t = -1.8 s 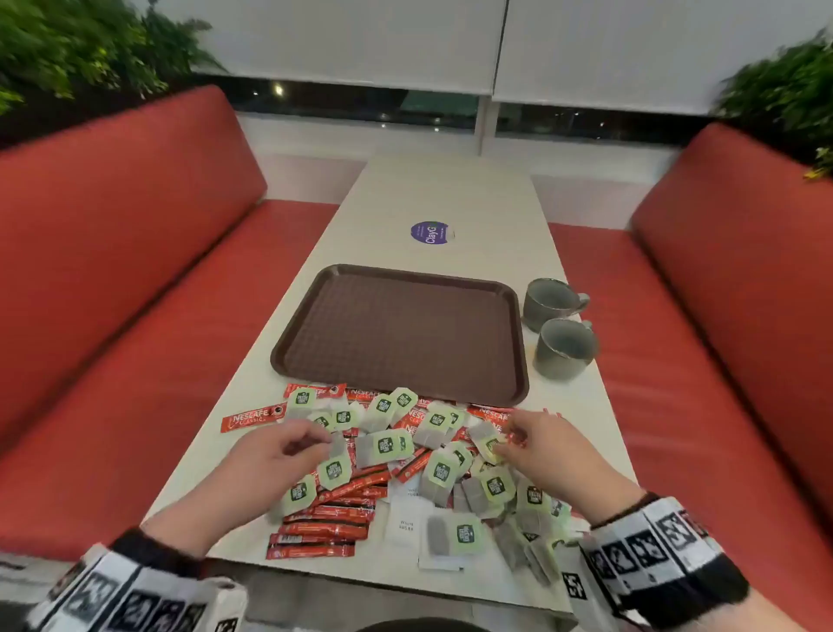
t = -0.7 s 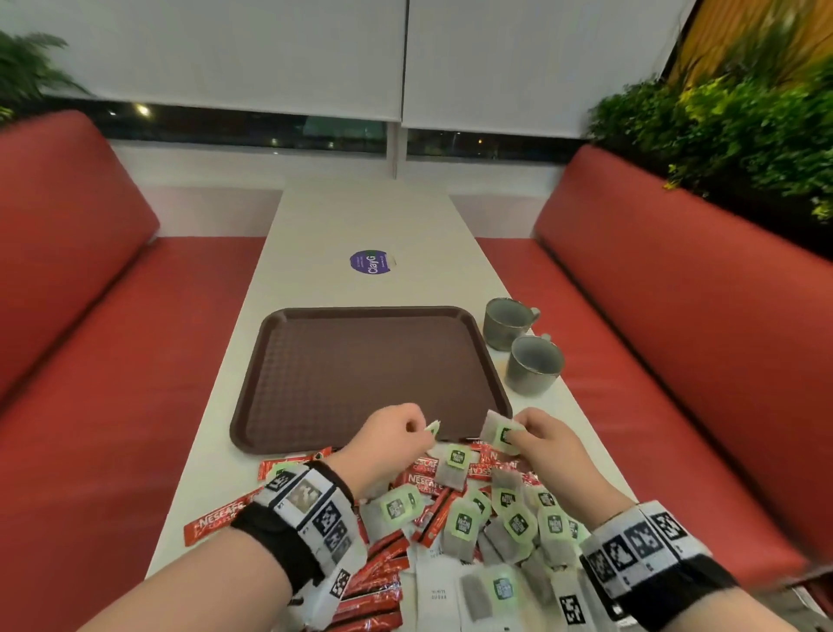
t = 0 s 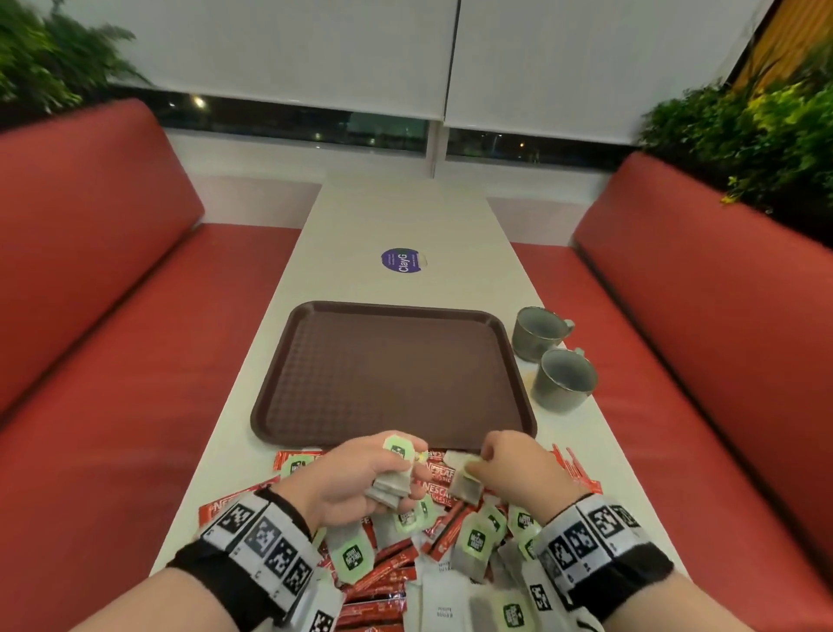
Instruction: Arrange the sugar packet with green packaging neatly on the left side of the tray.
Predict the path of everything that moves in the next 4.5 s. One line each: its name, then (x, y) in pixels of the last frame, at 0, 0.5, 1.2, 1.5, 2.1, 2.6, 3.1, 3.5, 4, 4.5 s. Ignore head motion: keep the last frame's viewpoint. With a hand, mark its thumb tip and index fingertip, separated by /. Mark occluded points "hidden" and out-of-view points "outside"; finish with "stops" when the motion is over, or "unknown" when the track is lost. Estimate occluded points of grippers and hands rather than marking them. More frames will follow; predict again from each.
green-tagged tea bag: (466, 483) (472, 478) (344, 421) (315, 352) (310, 305) (314, 305) (306, 299) (306, 299) hidden hidden
green-tagged tea bag: (396, 464) (391, 471) (321, 420) (288, 371) (241, 380) (257, 377) (275, 354) (281, 337) (314, 310) (308, 311)
green-tagged tea bag: (385, 494) (387, 496) (314, 446) (284, 389) (226, 394) (241, 390) (258, 367) (258, 355) (238, 373) (243, 359)
left hand: (413, 467)/(429, 451) (411, 472)/(422, 448) (336, 432)/(339, 388) (298, 372)/(300, 348) (249, 394)/(248, 366) (265, 388)/(264, 363) (283, 363)/(275, 344) (278, 347)/(276, 333) (243, 363)/(252, 357) (249, 353)/(259, 348)
right hand: (470, 458)/(482, 459) (476, 482)/(481, 457) (341, 426)/(351, 414) (322, 355)/(325, 352) (322, 303)/(318, 298) (329, 304)/(328, 305) (325, 291)/(319, 291) (285, 342)/(291, 336) (321, 305)/(319, 306) (324, 301)/(330, 301)

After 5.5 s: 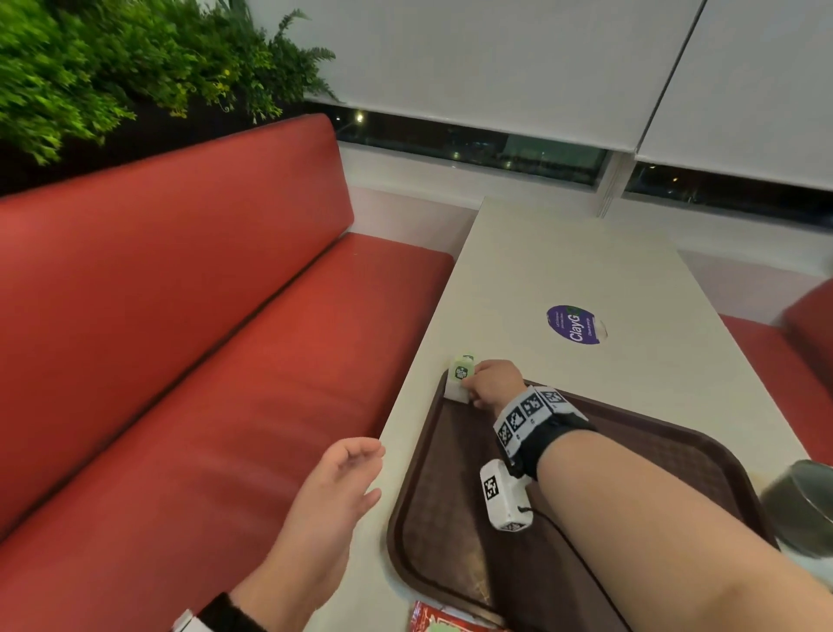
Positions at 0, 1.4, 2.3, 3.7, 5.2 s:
green-tagged tea bag: (459, 381) (478, 408) (478, 408) (478, 408) hidden
green-tagged tea bag: hidden hidden outside outside (463, 387)
green-tagged tea bag: hidden hidden hidden outside (395, 533)
left hand: (381, 462)/(386, 450) outside outside outside (378, 529)/(382, 519)
right hand: (464, 381)/(461, 378) outside outside outside (471, 394)/(472, 389)

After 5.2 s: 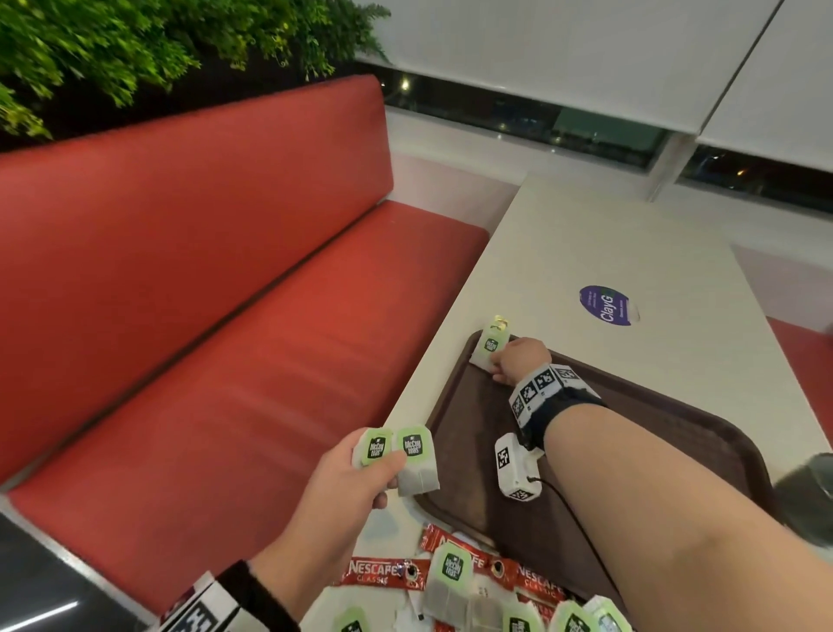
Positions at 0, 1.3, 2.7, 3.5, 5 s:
green-tagged tea bag: (416, 459) (487, 357) hidden hidden hidden
green-tagged tea bag: (375, 452) (364, 447) (485, 369) (480, 361) hidden
green-tagged tea bag: hidden hidden (394, 439) (399, 430) (477, 377)
left hand: (401, 454)/(405, 445) (371, 433)/(383, 434) (395, 425)/(403, 412) (394, 417)/(406, 413) (395, 471)/(401, 473)
right hand: (495, 357)/(496, 353) (489, 365)/(491, 364) (494, 373)/(501, 370) (450, 397)/(451, 400) (517, 370)/(515, 371)

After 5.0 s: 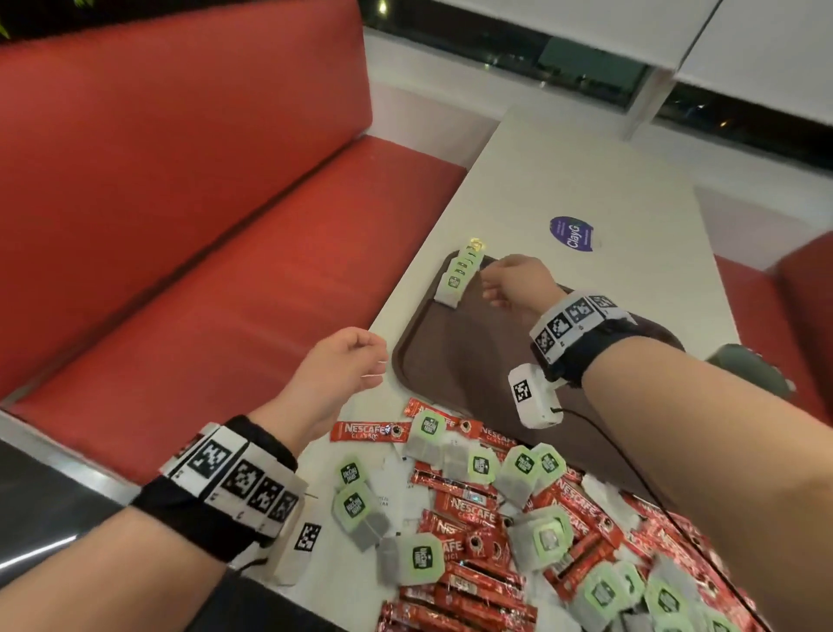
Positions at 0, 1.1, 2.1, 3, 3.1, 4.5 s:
green-tagged tea bag: hidden hidden (537, 540) (567, 541) (555, 522) (487, 306)
green-tagged tea bag: (426, 435) (433, 423) (489, 477) hidden hidden hidden
left hand: (382, 347)/(387, 349) (437, 413)/(414, 418) (503, 497)/(521, 462) (587, 493)/(596, 512) (581, 514)/(591, 500) (435, 382)/(448, 362)
right hand: (486, 274)/(485, 274) (484, 458)/(493, 459) (528, 549)/(552, 496) (571, 526)/(562, 525) (561, 506)/(554, 489) (485, 328)/(493, 327)

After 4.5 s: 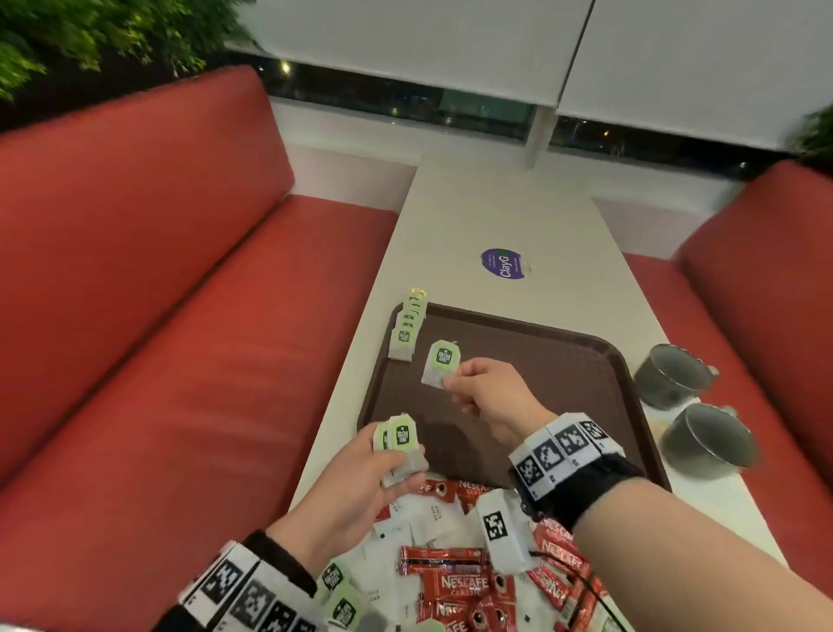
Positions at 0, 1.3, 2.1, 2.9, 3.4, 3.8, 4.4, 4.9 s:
green-tagged tea bag: (441, 364) (399, 344) (400, 337) hidden hidden hidden hidden hidden
green-tagged tea bag: (405, 444) (356, 418) (403, 362) (393, 352) (393, 352) hidden hidden hidden
green-tagged tea bag: hidden (329, 422) (345, 432) (344, 424) (387, 384) (394, 366) (392, 351) (392, 351)
green-tagged tea bag: hidden hidden hidden (326, 429) (340, 423) (326, 430) (341, 409) (398, 377)
left hand: (406, 455)/(415, 431) (360, 428)/(358, 405) (359, 445)/(352, 400) (355, 436)/(352, 407) (345, 410)/(352, 398) (331, 416)/(339, 410) (342, 388)/(353, 381) (360, 386)/(360, 379)
right hand: (444, 385)/(451, 384) (406, 350)/(409, 350) (408, 373)/(412, 366) (383, 367)/(386, 371) (391, 390)/(399, 393) (398, 376)/(402, 370) (370, 379)/(374, 383) (404, 387)/(411, 386)

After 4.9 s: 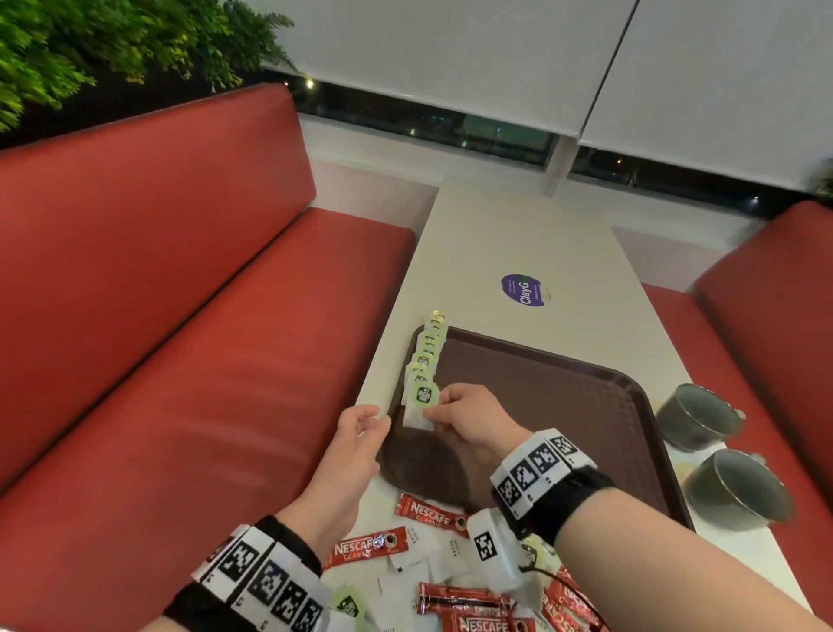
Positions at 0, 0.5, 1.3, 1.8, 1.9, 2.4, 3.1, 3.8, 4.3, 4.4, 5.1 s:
small bunch of green-tagged tea bags: (348, 606) (348, 606) outside outside outside (400, 584) (497, 591) (473, 592) (417, 549) (396, 545) (328, 518)
green-tagged tea bag: hidden hidden hidden (530, 576) (532, 574) (541, 576) (559, 567) (541, 547) (511, 495) (476, 464) (413, 412)
left hand: (386, 412)/(384, 403) (342, 441)/(349, 435) outside/(368, 570) outside/(380, 580) outside/(385, 600) (408, 576)/(417, 568) (519, 602)/(520, 583) (501, 630)/(498, 592) (429, 573)/(439, 551) (409, 564)/(416, 545) (339, 537)/(357, 507)
right hand: (426, 413)/(434, 412) (419, 416)/(424, 413) (431, 566)/(434, 551) (554, 583)/(556, 552) (541, 571)/(549, 527) (539, 563)/(550, 565) (558, 562)/(564, 559) (549, 541)/(555, 517) (522, 477)/(522, 479) (489, 454)/(484, 445) (425, 400)/(425, 391)

